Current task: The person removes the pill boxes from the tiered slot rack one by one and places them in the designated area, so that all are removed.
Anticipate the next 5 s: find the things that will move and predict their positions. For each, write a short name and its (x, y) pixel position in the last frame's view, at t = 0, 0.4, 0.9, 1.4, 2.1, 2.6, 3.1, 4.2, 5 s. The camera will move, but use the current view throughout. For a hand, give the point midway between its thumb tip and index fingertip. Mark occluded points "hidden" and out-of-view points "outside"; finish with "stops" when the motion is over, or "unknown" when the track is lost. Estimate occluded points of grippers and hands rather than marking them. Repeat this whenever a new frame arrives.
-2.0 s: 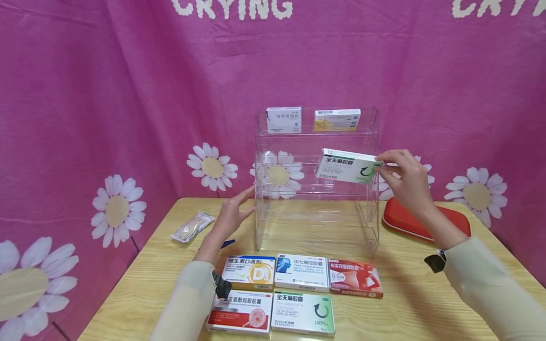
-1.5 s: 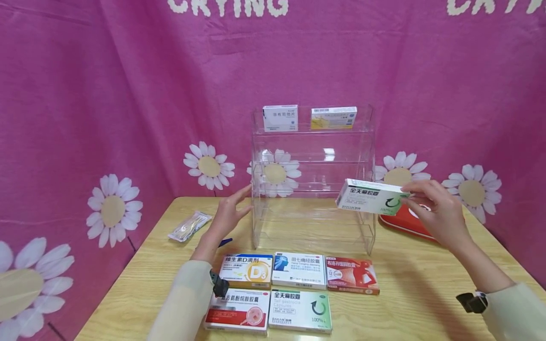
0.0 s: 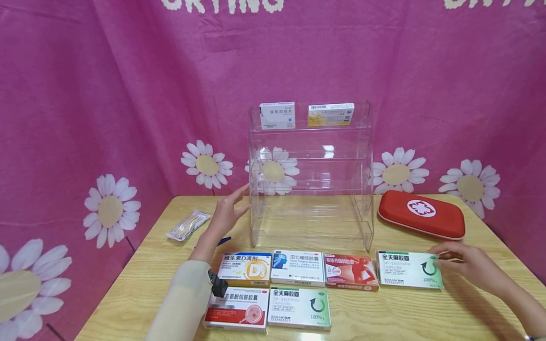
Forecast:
white and yellow pill box: (330, 115) (330, 115) (330, 115) (330, 115) (330, 115) (330, 115) (329, 116) (338, 102) (358, 176)
right hand: (428, 255) (422, 260) (421, 261) (420, 251) (382, 168) (357, 129) (346, 117) (360, 103) (381, 175)

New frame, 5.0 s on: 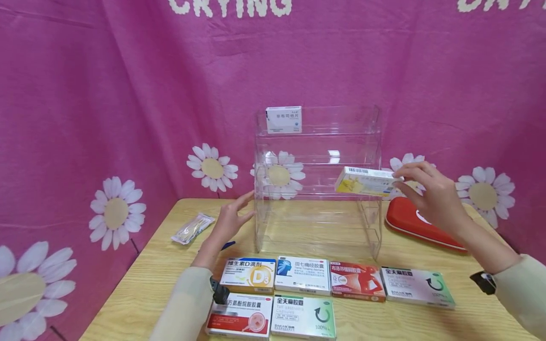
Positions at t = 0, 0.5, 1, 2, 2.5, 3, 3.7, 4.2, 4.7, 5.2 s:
white and yellow pill box: (367, 182) (372, 245) (371, 293) (368, 319) stops
right hand: (391, 181) (391, 241) (393, 284) (382, 303) (381, 303) (379, 279) (346, 175) (313, 133) (299, 117) (302, 116)

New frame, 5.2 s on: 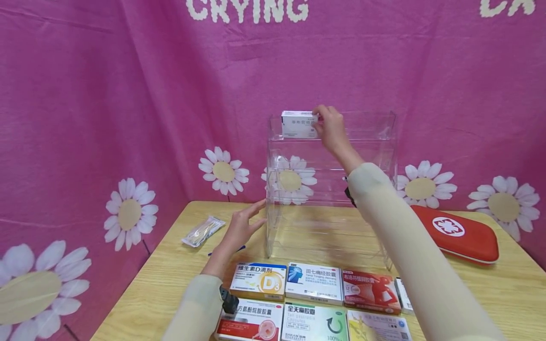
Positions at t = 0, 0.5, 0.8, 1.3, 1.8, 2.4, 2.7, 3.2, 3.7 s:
small white pill box: (300, 125) (320, 113) (336, 115) (372, 143) (400, 194) (431, 264) (442, 298) (452, 334) outside
right hand: (316, 121) (336, 113) (355, 115) (391, 143) (422, 193) (453, 260) (462, 287) (467, 316) (466, 324)

